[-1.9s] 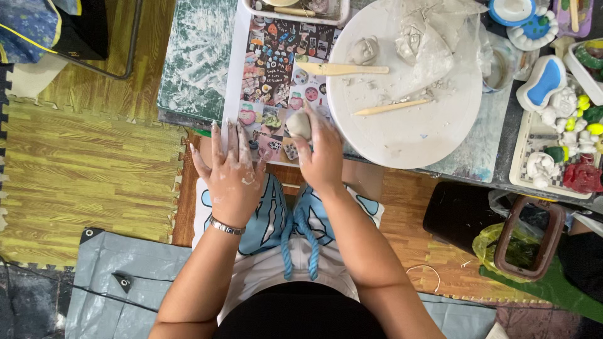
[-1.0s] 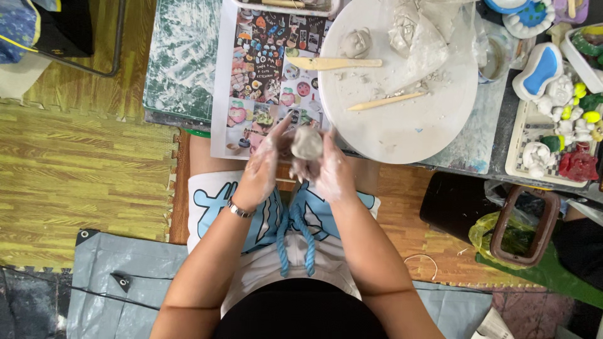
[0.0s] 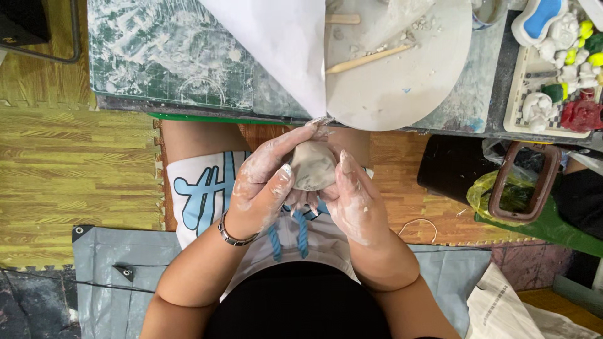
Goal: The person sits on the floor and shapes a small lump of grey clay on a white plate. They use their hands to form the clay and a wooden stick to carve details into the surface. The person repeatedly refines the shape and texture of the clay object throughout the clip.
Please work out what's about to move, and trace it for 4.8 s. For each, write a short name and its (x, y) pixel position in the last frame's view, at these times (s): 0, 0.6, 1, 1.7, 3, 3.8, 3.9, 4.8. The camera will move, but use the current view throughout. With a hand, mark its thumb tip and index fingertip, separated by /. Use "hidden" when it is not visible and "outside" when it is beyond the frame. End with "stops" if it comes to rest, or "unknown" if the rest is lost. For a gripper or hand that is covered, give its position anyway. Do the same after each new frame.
small grey clay lump: (313, 166) (312, 170) (316, 174) (329, 177) (409, 88) (409, 88) (409, 88) (389, 94)
left hand: (286, 172)/(310, 132) (292, 188)/(304, 137) (299, 191)/(307, 142) (311, 200)/(319, 145) (382, 128)/(395, 66) (379, 120)/(397, 63) (378, 121)/(395, 66) (377, 117)/(394, 69)
right hand: (347, 162)/(312, 143) (349, 162)/(304, 151) (308, 187)/(301, 157) (318, 182)/(306, 148) outside outside outside (375, 93)/(443, 21)

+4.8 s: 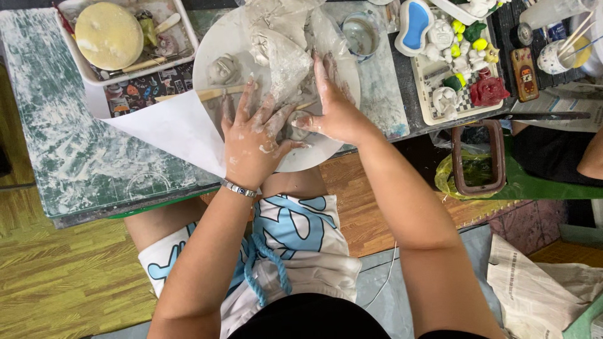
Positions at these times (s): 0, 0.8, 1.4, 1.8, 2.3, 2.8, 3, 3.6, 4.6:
right hand: (293, 126)/(320, 53) (289, 121)/(321, 54) (288, 119)/(323, 54) (283, 118)/(323, 56) (288, 121)/(320, 56) (303, 119)/(317, 73) (300, 118)/(316, 69) (313, 88)/(329, 70) (242, 88)/(233, 58)

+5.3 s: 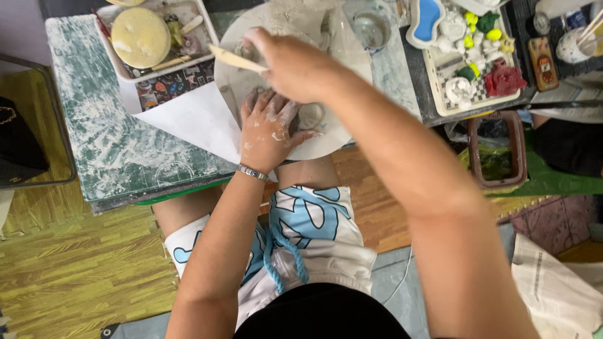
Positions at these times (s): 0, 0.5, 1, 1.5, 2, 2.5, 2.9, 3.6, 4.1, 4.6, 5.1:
flat wooden carving knife: (249, 64) (355, 86) (339, 78) (316, 104) (317, 102) (319, 82) hidden hidden hidden (305, 95) (309, 115)
right hand: (268, 77)/(251, 46) (377, 80)/(376, 48) (361, 60)/(341, 73) (346, 91)/(326, 106) (344, 88)/(327, 104) (328, 91)/(318, 107) (335, 98)/(323, 110) (330, 102)/(320, 113) (334, 97)/(320, 111) (383, 104)/(349, 120) (371, 119)/(342, 133)

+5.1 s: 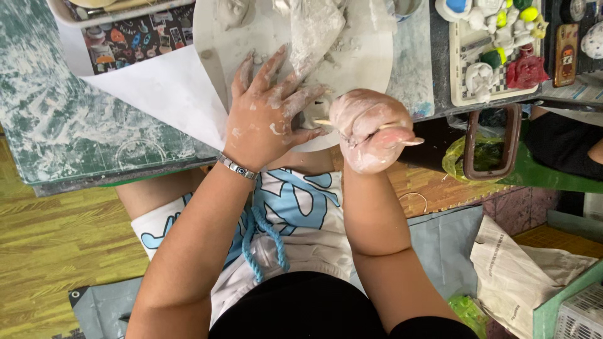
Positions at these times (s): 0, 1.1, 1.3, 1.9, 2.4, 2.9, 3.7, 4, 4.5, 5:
small grey clay lump: (316, 113) (300, 122) (305, 119) (317, 113) (317, 115) (319, 117) (316, 113) (318, 109) (317, 113) (316, 114)
flat wooden carving knife: (326, 122) (340, 125) (345, 121) (360, 107) (347, 106) (339, 107) (334, 111) (367, 108) (332, 110) (324, 111)
right hand: (405, 140)/(358, 141) (349, 140)/(327, 138) (360, 140)/(337, 140) (451, 81)/(407, 90) (430, 93)/(390, 94) (421, 91)/(378, 97) (403, 100)/(374, 103) (448, 131)/(410, 132) (412, 84)/(375, 104) (397, 86)/(363, 99)

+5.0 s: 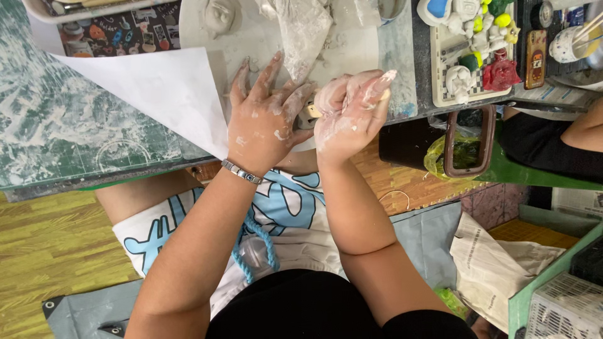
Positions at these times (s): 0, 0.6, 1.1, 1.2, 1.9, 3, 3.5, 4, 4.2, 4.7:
flat wooden carving knife: (316, 110) (315, 120) (311, 108) (312, 107) (319, 103) (326, 116) (321, 114) (339, 113) (338, 130) (366, 105)
right hand: (385, 86)/(353, 99) (367, 100)/(348, 111) (381, 98)/(354, 110) (384, 94)/(357, 107) (385, 87)/(359, 104) (388, 104)/(366, 114) (378, 100)/(359, 108) (331, 105)/(322, 116) (331, 115)/(322, 127) (446, 96)/(415, 105)

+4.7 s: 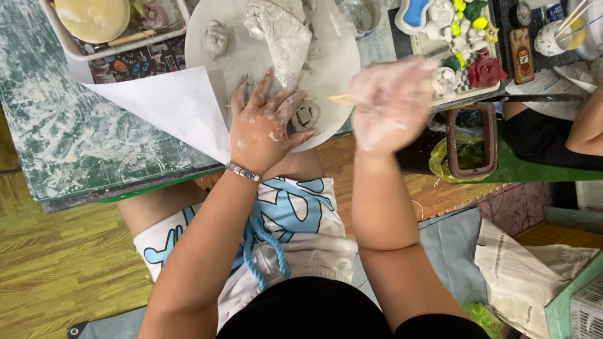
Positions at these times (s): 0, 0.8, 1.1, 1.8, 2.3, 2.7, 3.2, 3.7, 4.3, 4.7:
small grey clay lump: (304, 115) (304, 116) (302, 117) (302, 118) (297, 117) (293, 119) (292, 120) (302, 116) stops
flat wooden carving knife: (347, 99) (325, 101) (318, 107) (361, 102) (347, 100) (335, 105) (325, 104) (322, 115) hidden hidden
left hand: (314, 132)/(300, 94) (312, 134)/(303, 95) (311, 133)/(302, 95) (311, 135)/(299, 97) (309, 134)/(298, 95) (311, 131)/(298, 94) (306, 134)/(292, 97) (310, 133)/(300, 92) (306, 132)/(300, 89) (301, 124)/(304, 93)
right hand: (415, 81)/(390, 94) (382, 49)/(362, 66) (354, 73)/(351, 90) (352, 99)/(339, 113) (339, 101)/(335, 119) (322, 111)/(323, 123) (317, 106)/(311, 119) (380, 137)/(365, 146) (343, 121)/(340, 131) (312, 154)/(320, 152)

